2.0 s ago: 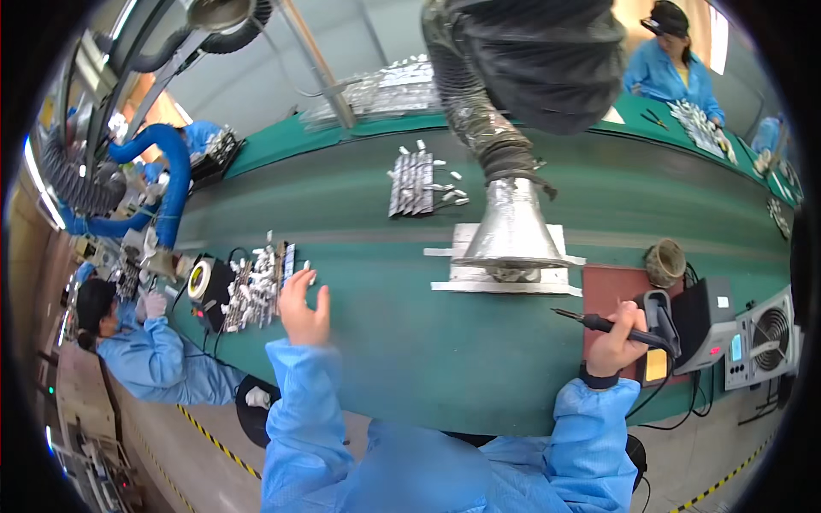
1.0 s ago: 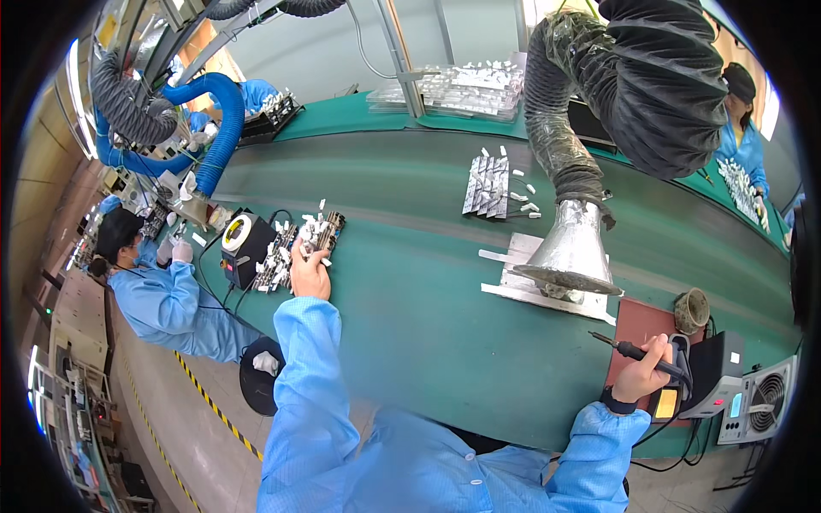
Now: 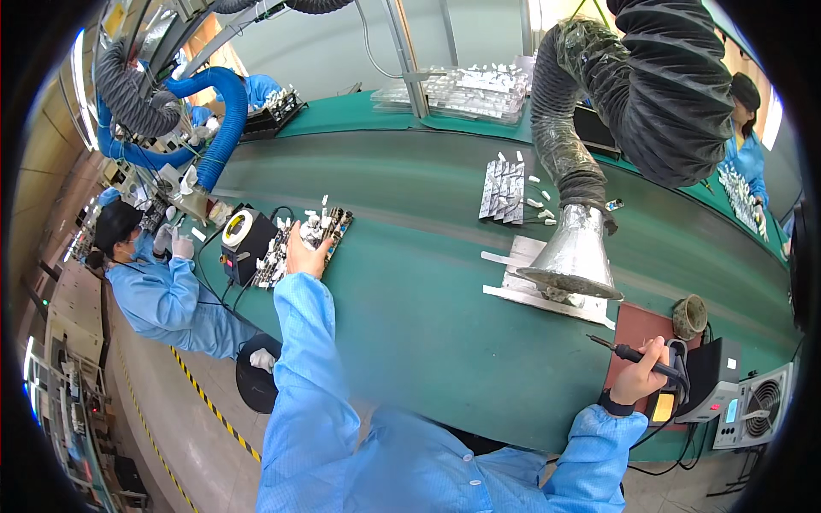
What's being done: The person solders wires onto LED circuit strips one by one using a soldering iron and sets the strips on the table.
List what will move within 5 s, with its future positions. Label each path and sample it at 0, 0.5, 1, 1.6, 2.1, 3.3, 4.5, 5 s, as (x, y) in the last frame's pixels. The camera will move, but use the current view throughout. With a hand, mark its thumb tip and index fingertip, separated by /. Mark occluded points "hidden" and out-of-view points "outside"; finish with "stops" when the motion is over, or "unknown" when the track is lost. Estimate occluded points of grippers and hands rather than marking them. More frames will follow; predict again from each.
black soldering iron: (639, 358) (640, 356) (623, 316) (581, 272) (576, 261) (562, 250) (501, 349) (514, 343)
bunch of wired LED strips: (321, 240) (328, 250) (421, 334) (449, 337) (444, 329) (430, 327) (461, 357) (461, 357)
white LED strip with wires: hidden hidden (397, 306) (431, 302) (424, 293) (408, 292) (446, 291) (454, 288)
left hand: (329, 240)/(295, 222) (332, 256)/(321, 248) (417, 368)/(421, 348) (447, 394)/(471, 380) (438, 394)/(460, 392) (421, 405)/(425, 381) (418, 312)/(425, 285) (422, 310)/(434, 282)
right hand: (660, 338)/(641, 355) (660, 337)/(643, 353) (644, 294)/(627, 313) (600, 245)/(584, 267) (595, 233)/(579, 256) (578, 218)/(562, 244) (502, 334)/(501, 342) (515, 321)/(515, 336)

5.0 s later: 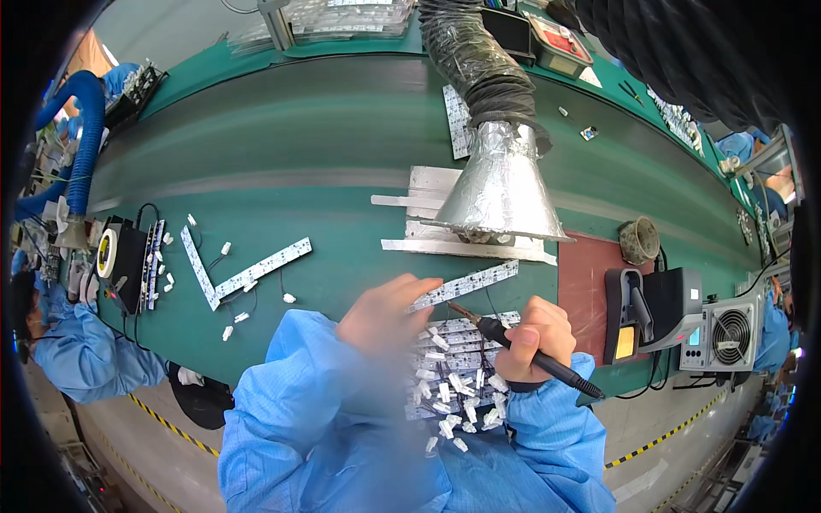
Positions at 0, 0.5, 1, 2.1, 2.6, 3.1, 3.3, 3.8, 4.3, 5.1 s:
black soldering iron: (516, 342) (513, 333) (510, 331) (542, 301) (540, 300) (573, 287) (567, 286) (567, 284) (565, 284) (586, 281)
white LED strip with wires: (457, 287) (455, 280) (455, 278) (451, 276) (451, 275) (450, 274) (450, 272) hidden hidden (318, 258)
left hand: (425, 310)/(436, 281) (425, 303)/(433, 275) (424, 302)/(432, 274) (419, 300)/(427, 271) (418, 301)/(426, 271) (410, 301)/(418, 272) (410, 301)/(418, 271) unknown
right hand: (517, 320)/(517, 336) (509, 310)/(514, 326) (506, 308)/(512, 323) (553, 273)/(545, 298) (549, 274)/(540, 294) (590, 258)/(572, 280) (578, 258)/(565, 282) (577, 255)/(564, 279) (575, 255)/(561, 274) (606, 254)/(583, 274)

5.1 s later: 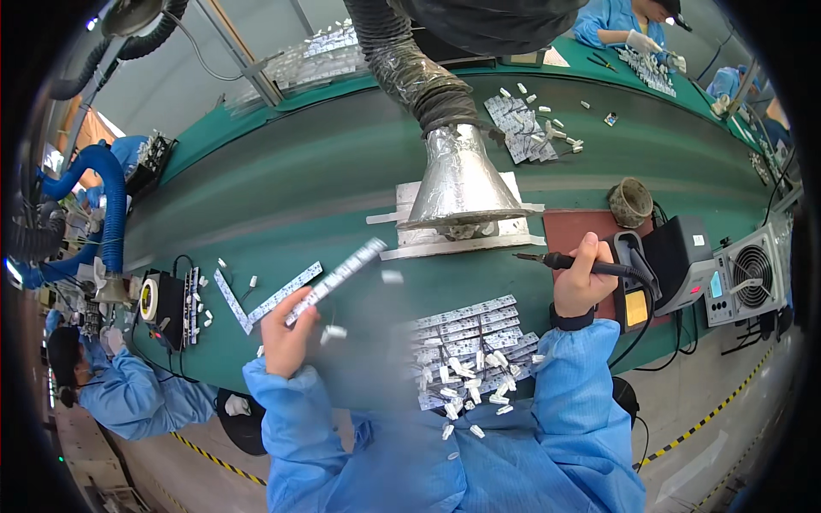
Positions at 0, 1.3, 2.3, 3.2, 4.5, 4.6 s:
black soldering iron: (577, 263) (577, 264) (501, 323) (496, 325) (525, 293) (526, 291)
white LED strip with wires: (335, 278) (344, 259) stops
white LED strip with wires: (231, 301) (210, 274) (452, 283) stops
left hand: (312, 308)/(309, 289) (218, 320)/(220, 294) (426, 313)/(432, 288) stops
right hand: (591, 233)/(574, 258) (588, 233)/(573, 259) (497, 309)/(502, 317) (479, 305)/(499, 320) unknown

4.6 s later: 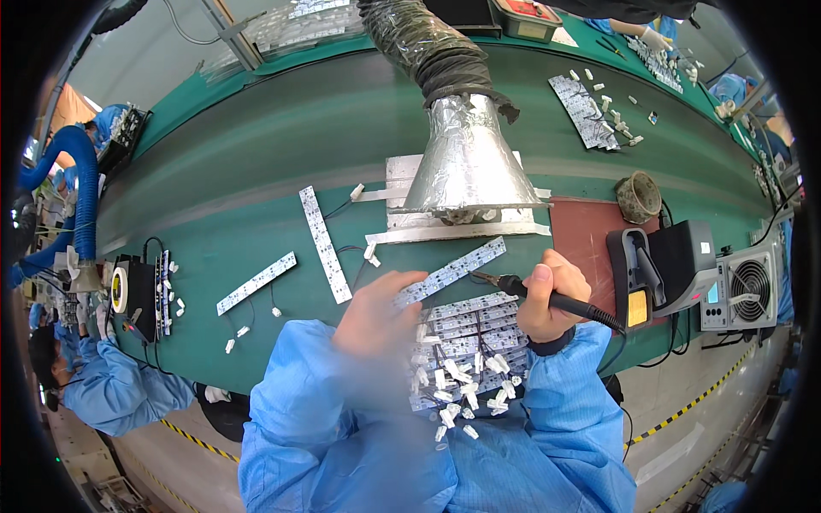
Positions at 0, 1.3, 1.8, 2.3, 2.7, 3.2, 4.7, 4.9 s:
black soldering iron: (535, 292) (565, 269) (564, 267) (564, 268) (596, 264) (586, 264) stops
white LED strip with wires: (448, 273) (450, 272) (450, 273) (450, 273) (421, 272) (305, 251) (313, 249) (313, 249)
white LED strip with wires: (255, 283) (255, 283) (255, 283) (255, 283) (255, 283) (255, 283) (253, 280) (239, 282)
left hand: (417, 306)/(421, 277) (414, 306)/(417, 277) (409, 307)/(415, 279) (410, 307)/(415, 278) (387, 304)/(390, 272) (320, 287)/(295, 261) (240, 312)/(231, 290) (232, 322)/(227, 309)
right hand: (535, 263)/(537, 287) (574, 239)/(563, 263) (570, 237)/(562, 262) (574, 238)/(563, 262) (619, 239)/(598, 261) (605, 234)/(585, 258) stops

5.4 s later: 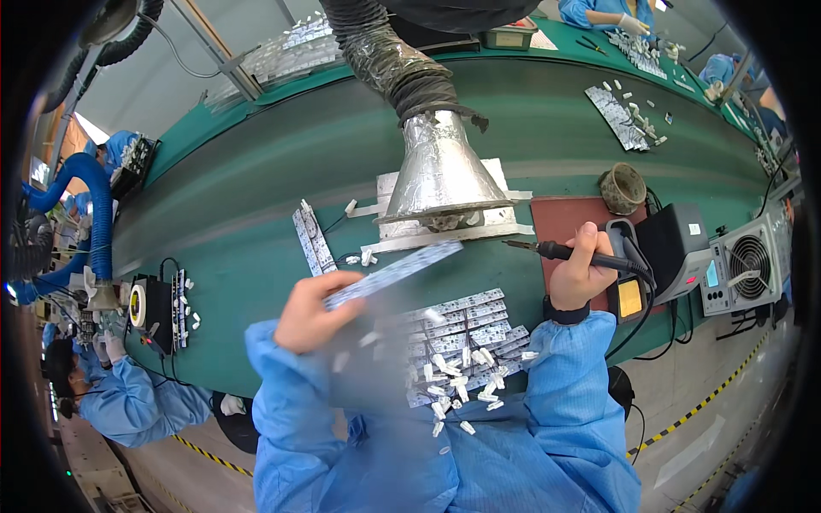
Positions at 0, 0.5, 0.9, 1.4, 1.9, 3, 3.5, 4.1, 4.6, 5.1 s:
black soldering iron: (571, 254) (505, 306) (488, 307) (486, 305) (485, 307) (516, 275) (516, 276) (540, 264) (525, 263) (523, 262)
white LED strip with wires: (391, 273) (433, 261) (436, 261) (436, 260) (436, 261) (429, 261) (415, 264) (397, 269) stops
left hand: (361, 304)/(362, 281) (411, 295)/(417, 261) (413, 295)/(419, 263) (414, 296)/(419, 263) (415, 296)/(420, 263) (408, 293)/(409, 263) unknown
right hand: (589, 224)/(570, 247) (513, 281)/(512, 298) (484, 288)/(492, 299) (481, 288)/(487, 297) (479, 288)/(487, 299) (518, 249)/(518, 270) (518, 248)/(520, 271) (551, 237)/(538, 256) (529, 234)/(522, 258) (526, 232)/(521, 257)

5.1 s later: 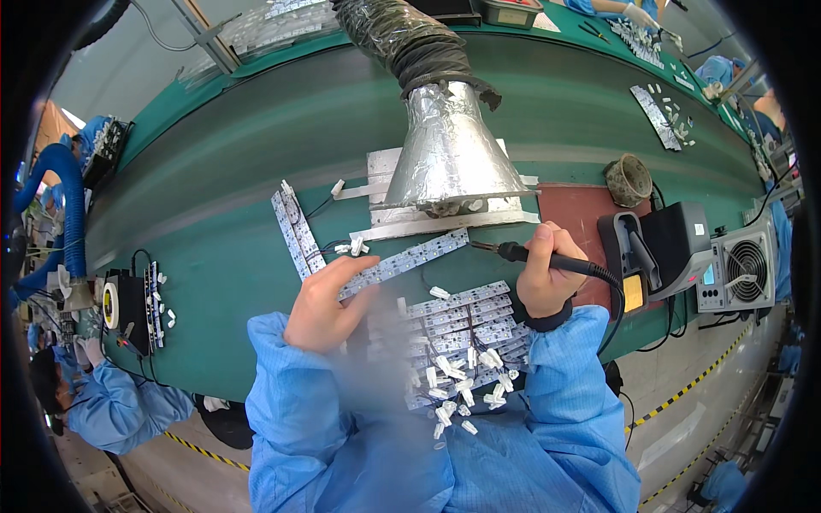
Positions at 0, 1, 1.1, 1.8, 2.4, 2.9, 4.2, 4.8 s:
black soldering iron: (535, 256) (562, 246) (559, 247) (553, 249) (553, 249) (566, 253) (586, 254) (514, 321)
white LED strip with wires: (400, 262) (340, 276) (298, 281) (281, 262) stops
white LED strip with wires: (446, 300) (446, 300) (446, 300) (446, 300) (446, 300) (453, 305) (447, 272) (445, 269)
left hand: (373, 290)/(374, 262) (307, 301)/(311, 280) (272, 310)/(273, 292) (295, 271)/(274, 249) (330, 291)/(327, 282) (419, 327)/(420, 307) (416, 302)/(416, 282) (418, 303)/(421, 271)
right hand: (541, 225)/(532, 251) (580, 216)/(560, 240) (576, 215)/(557, 242) (564, 213)/(548, 243) (564, 213)/(546, 241) (583, 218)/(563, 245) (616, 231)/(593, 253) (514, 302)/(514, 310)

